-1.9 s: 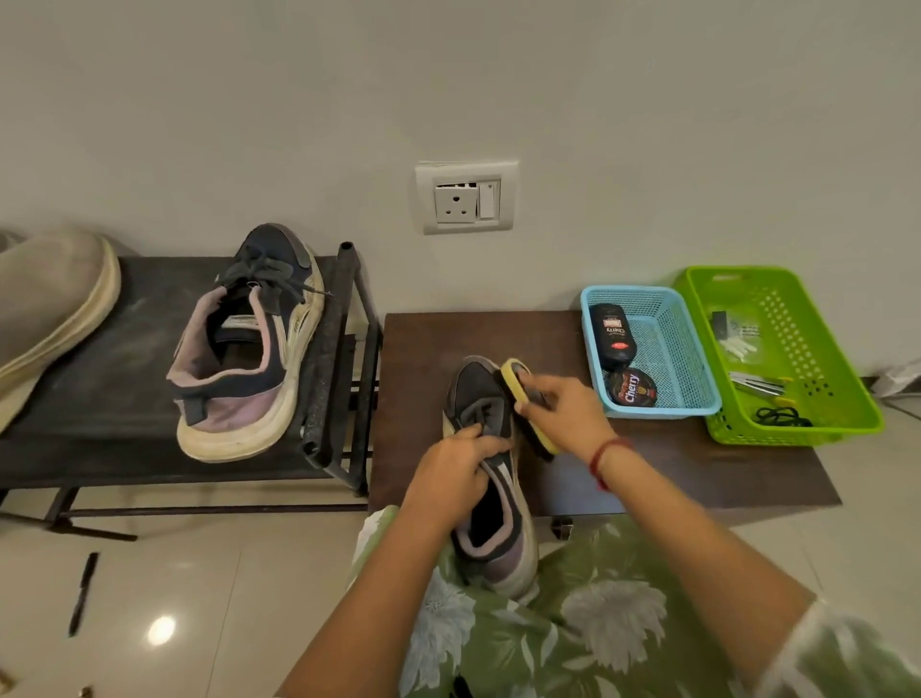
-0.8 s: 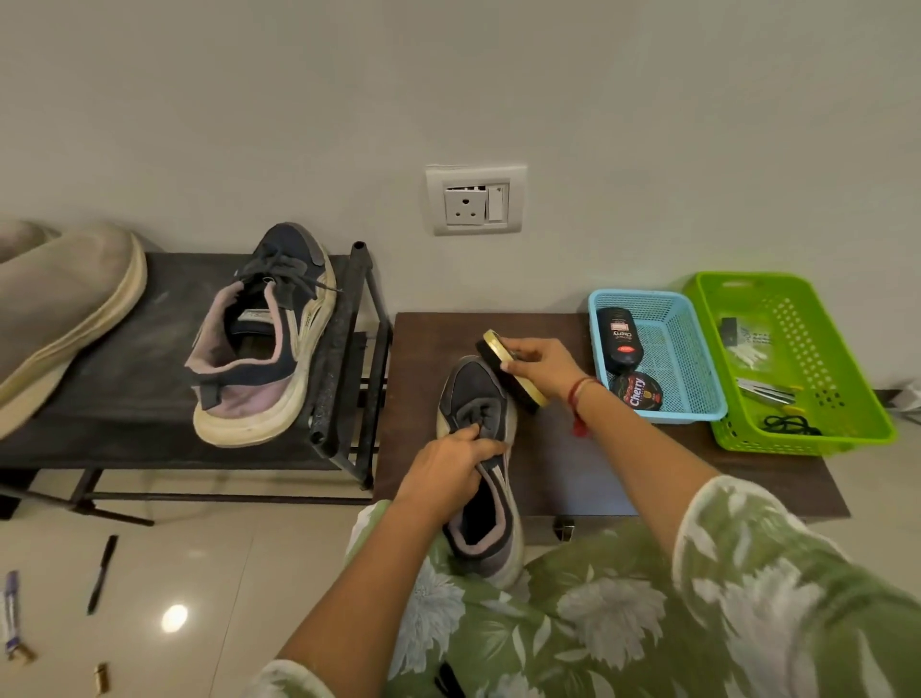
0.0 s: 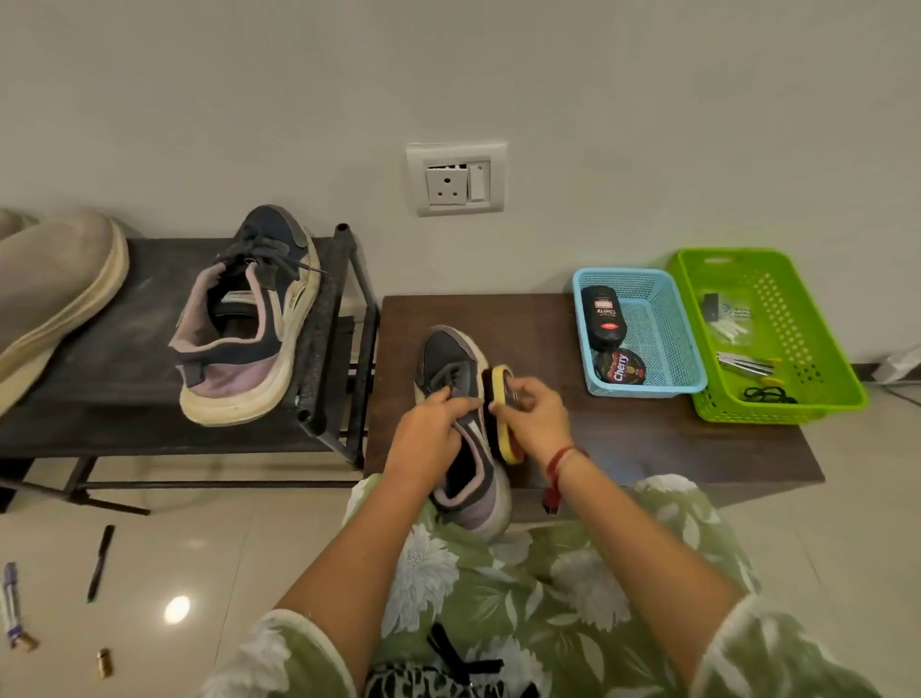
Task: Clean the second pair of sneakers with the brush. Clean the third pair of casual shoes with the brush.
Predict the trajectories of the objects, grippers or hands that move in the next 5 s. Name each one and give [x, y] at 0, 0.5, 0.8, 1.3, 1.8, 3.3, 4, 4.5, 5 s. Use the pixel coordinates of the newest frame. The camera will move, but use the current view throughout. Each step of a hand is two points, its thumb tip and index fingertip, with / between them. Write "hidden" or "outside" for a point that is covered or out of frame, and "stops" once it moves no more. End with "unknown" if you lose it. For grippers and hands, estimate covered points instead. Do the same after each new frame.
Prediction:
yellow shoe brush with black bristles: [502, 414] [551, 505] [550, 448] [554, 483] [583, 452] [543, 442] [358, 388] [332, 373] [320, 402]
navy and lilac sneaker: [459, 429] [454, 415] [450, 413] [441, 405] [459, 412] [295, 348] [139, 327] [130, 328] [130, 328]
left hand: [445, 423]/[480, 394] [441, 412]/[468, 377] [433, 408]/[460, 371] [429, 403]/[454, 363] [474, 444]/[464, 405] [220, 491]/[213, 405] [74, 379]/[79, 356] [7, 379]/outside outside
right hand: [487, 409]/[496, 390] [526, 487]/[526, 471] [546, 422]/[547, 415] [547, 464]/[553, 447] [599, 441]/[581, 427] [557, 404]/[500, 415] [361, 350]/[307, 368] [332, 338]/[287, 349] [319, 368]/[276, 383]

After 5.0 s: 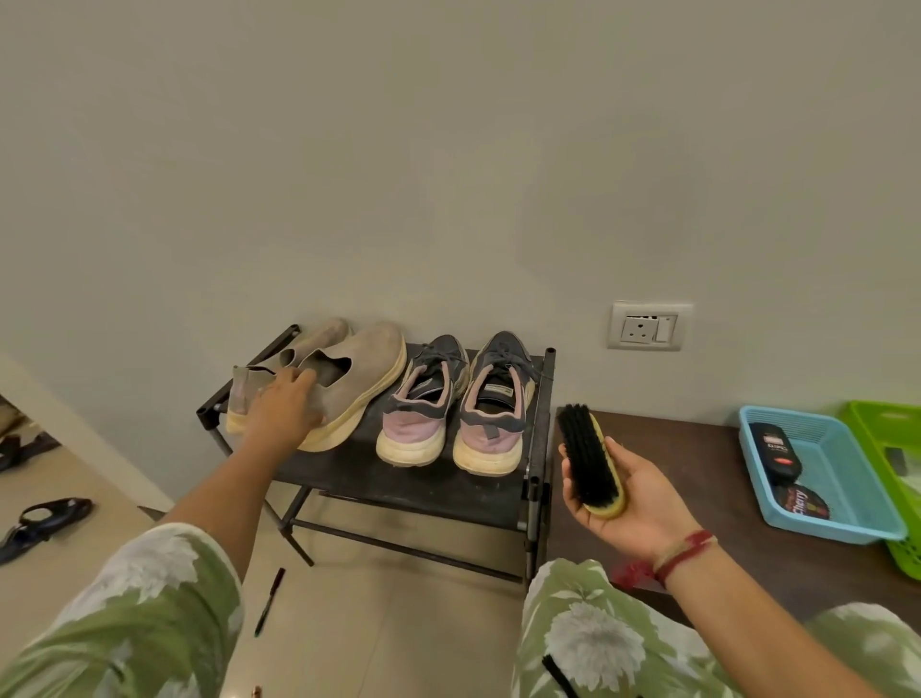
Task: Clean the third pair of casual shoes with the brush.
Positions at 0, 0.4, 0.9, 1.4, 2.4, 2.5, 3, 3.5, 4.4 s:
yellow shoe brush with black bristles: [591, 461] [597, 451] [727, 479] [805, 595] [752, 604] [770, 610] [801, 616] [787, 623] [785, 613]
beige slip-on shoe: [340, 383] [339, 347] [558, 377] [643, 493] [651, 507] [662, 507] [652, 512] [645, 508] [638, 508]
left hand: [322, 416]/[310, 388] [314, 355]/[314, 341] [561, 403]/[545, 368] [666, 514]/[665, 499] [719, 570]/[695, 553] [738, 563]/[716, 560] [772, 551]/[756, 542] [759, 549]/[754, 547] [735, 549]/[738, 548]
right hand: [594, 437]/[560, 443] [603, 427]/[566, 428] [756, 457]/[681, 442] [817, 576]/[781, 575] [755, 584]/[736, 591] [773, 591]/[753, 599] [798, 603]/[828, 583] [783, 605]/[805, 584] [787, 595]/[781, 562]

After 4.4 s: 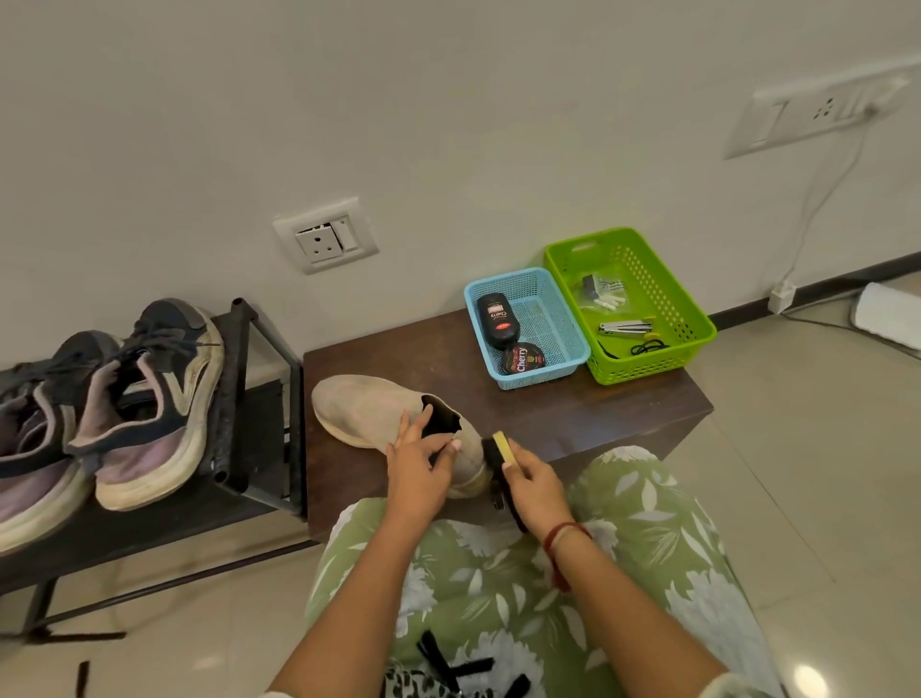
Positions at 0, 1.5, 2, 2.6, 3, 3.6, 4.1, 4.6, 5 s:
yellow shoe brush with black bristles: [505, 475] [491, 481] [461, 498] [446, 490] [445, 495] [440, 483] [444, 478] [441, 483] [418, 480]
beige slip-on shoe: [397, 427] [394, 427] [387, 431] [381, 430] [383, 431] [380, 432] stops
left hand: [455, 439]/[461, 435] [441, 457]/[439, 468] [409, 467]/[416, 464] [408, 457]/[415, 463] [407, 460]/[414, 463] [403, 460]/[409, 461] [401, 462]/[405, 460] [393, 465]/[398, 465] [386, 470]/[392, 472]
right hand: [502, 460]/[498, 429] [481, 462]/[489, 435] [456, 482]/[468, 449] [439, 480]/[451, 439] [438, 482]/[447, 444] [436, 470]/[440, 436] [439, 463]/[446, 430] [433, 467]/[436, 443] [414, 476]/[422, 436]

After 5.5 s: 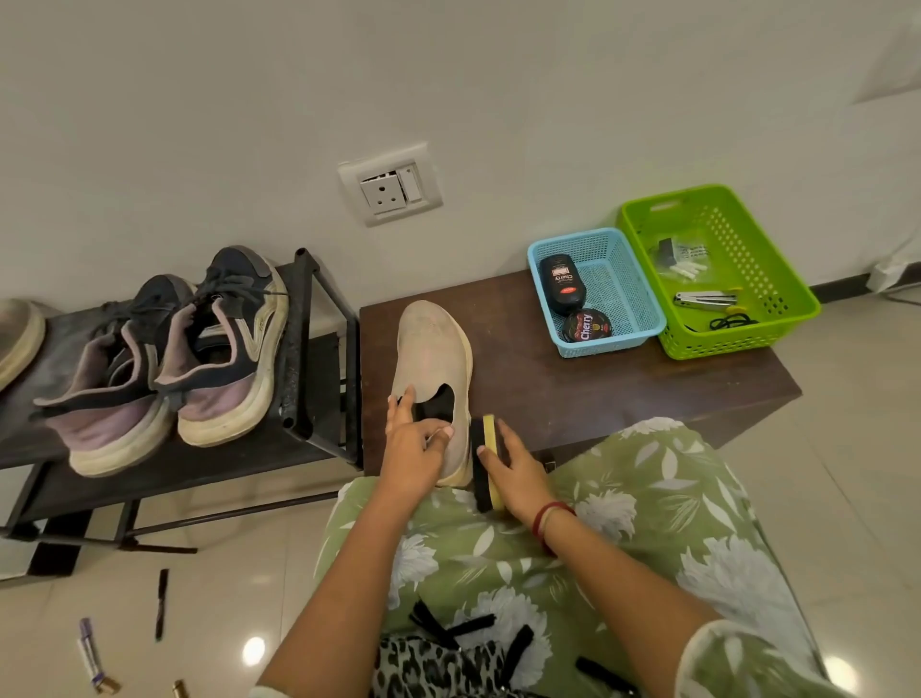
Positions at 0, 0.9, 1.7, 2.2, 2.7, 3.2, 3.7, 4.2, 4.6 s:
yellow shoe brush with black bristles: [488, 462] [480, 456] [469, 445] [472, 436] [475, 453] [448, 443] [458, 437] [471, 431] [510, 419]
beige slip-on shoe: [432, 390] [433, 388] [434, 390] [435, 391] [432, 386] [437, 389] [441, 391] [448, 396] [452, 400]
left hand: [446, 425]/[453, 427] [442, 423]/[452, 435] [432, 435]/[442, 442] [431, 440]/[441, 444] [446, 404]/[444, 427] [436, 410]/[441, 430] [444, 418]/[439, 446] [455, 423]/[450, 447] [457, 427]/[453, 451]
right hand: [475, 443]/[491, 409] [467, 439]/[483, 393] [462, 433]/[477, 394] [468, 422]/[480, 383] [466, 432]/[480, 400] [445, 440]/[461, 389] [455, 434]/[463, 384] [466, 428]/[480, 380] [503, 413]/[520, 373]

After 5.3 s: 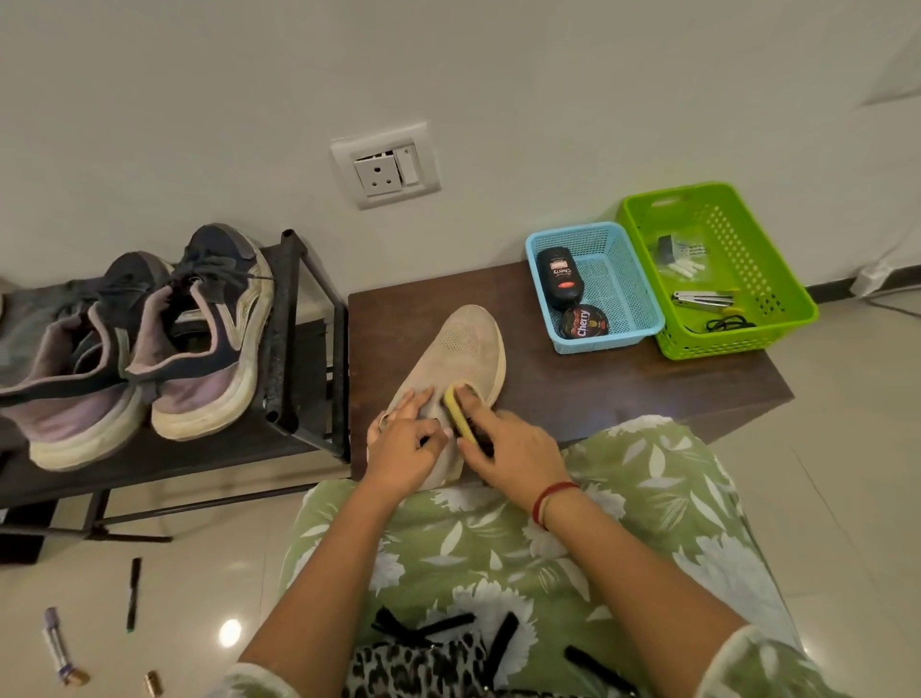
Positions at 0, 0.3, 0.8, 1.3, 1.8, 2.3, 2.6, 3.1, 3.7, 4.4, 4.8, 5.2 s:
yellow shoe brush with black bristles: [466, 423] [484, 420] [508, 410] [497, 432] [523, 410] [484, 431] [495, 416] [474, 415] [475, 415] [460, 424] [508, 375] [470, 411]
beige slip-on shoe: [445, 394] [447, 394] [445, 394] [415, 383] [436, 383] [440, 366] [441, 367] [442, 387] [442, 386] [438, 390] [441, 393] [436, 387]
left hand: [449, 427]/[446, 453] [451, 427]/[447, 447] [451, 426]/[445, 449] [418, 393]/[421, 404] [449, 405]/[444, 415] [421, 377]/[430, 379] [426, 355]/[422, 376] [432, 375]/[410, 405] [427, 382]/[432, 403] [419, 385]/[428, 375] [432, 388]/[435, 414] [418, 393]/[407, 427]
right hand: [461, 435]/[461, 384] [475, 432]/[493, 404] [494, 406]/[519, 361] [485, 419]/[507, 385] [517, 389]/[534, 384] [468, 420]/[491, 402] [483, 401]/[503, 394] [462, 423]/[485, 396] [463, 431]/[478, 375] [458, 439]/[450, 390] [498, 377]/[508, 334] [465, 427]/[454, 382]

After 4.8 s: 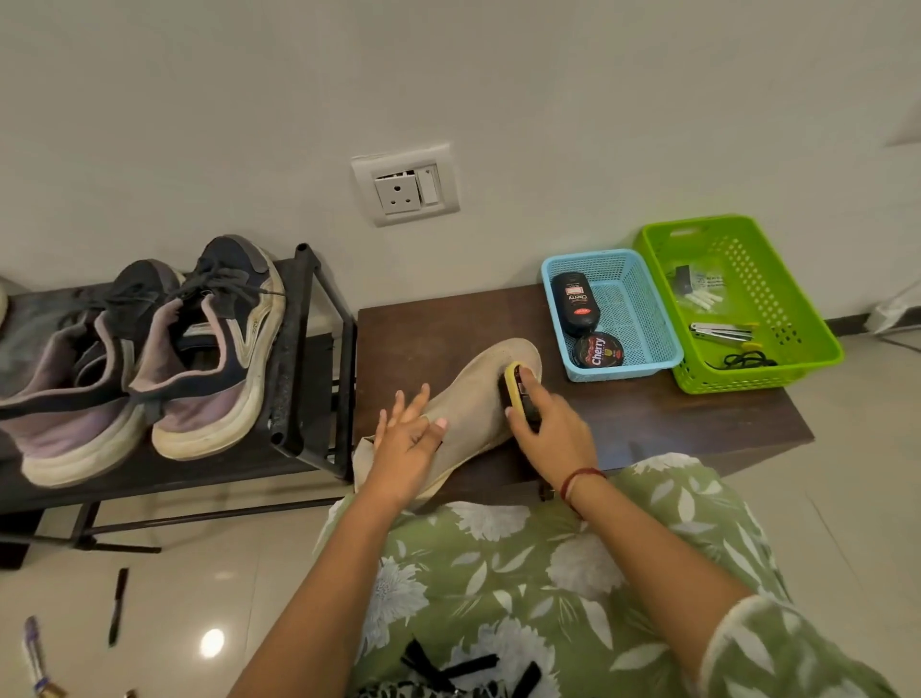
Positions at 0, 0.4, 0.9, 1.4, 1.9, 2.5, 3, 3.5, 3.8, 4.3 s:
yellow shoe brush with black bristles: [521, 403] [481, 441] [513, 419] [531, 402] [489, 426] [485, 443] [529, 419] [496, 410] [484, 407] [491, 405]
left hand: [443, 414]/[444, 440] [428, 419]/[416, 455] [429, 425]/[424, 463] [425, 426]/[437, 448] [432, 430]/[444, 455] [428, 434]/[427, 469] [431, 439]/[426, 473] [415, 416]/[417, 440] [417, 419]/[417, 453] [418, 424]/[420, 454]
right hand: [511, 405]/[523, 360] [476, 457]/[465, 408] [505, 430]/[507, 393] [518, 407]/[523, 378] [486, 440]/[482, 405] [483, 461]/[479, 426] [525, 432]/[530, 397] [485, 420]/[494, 384] [475, 420]/[479, 393] [484, 418]/[481, 391]

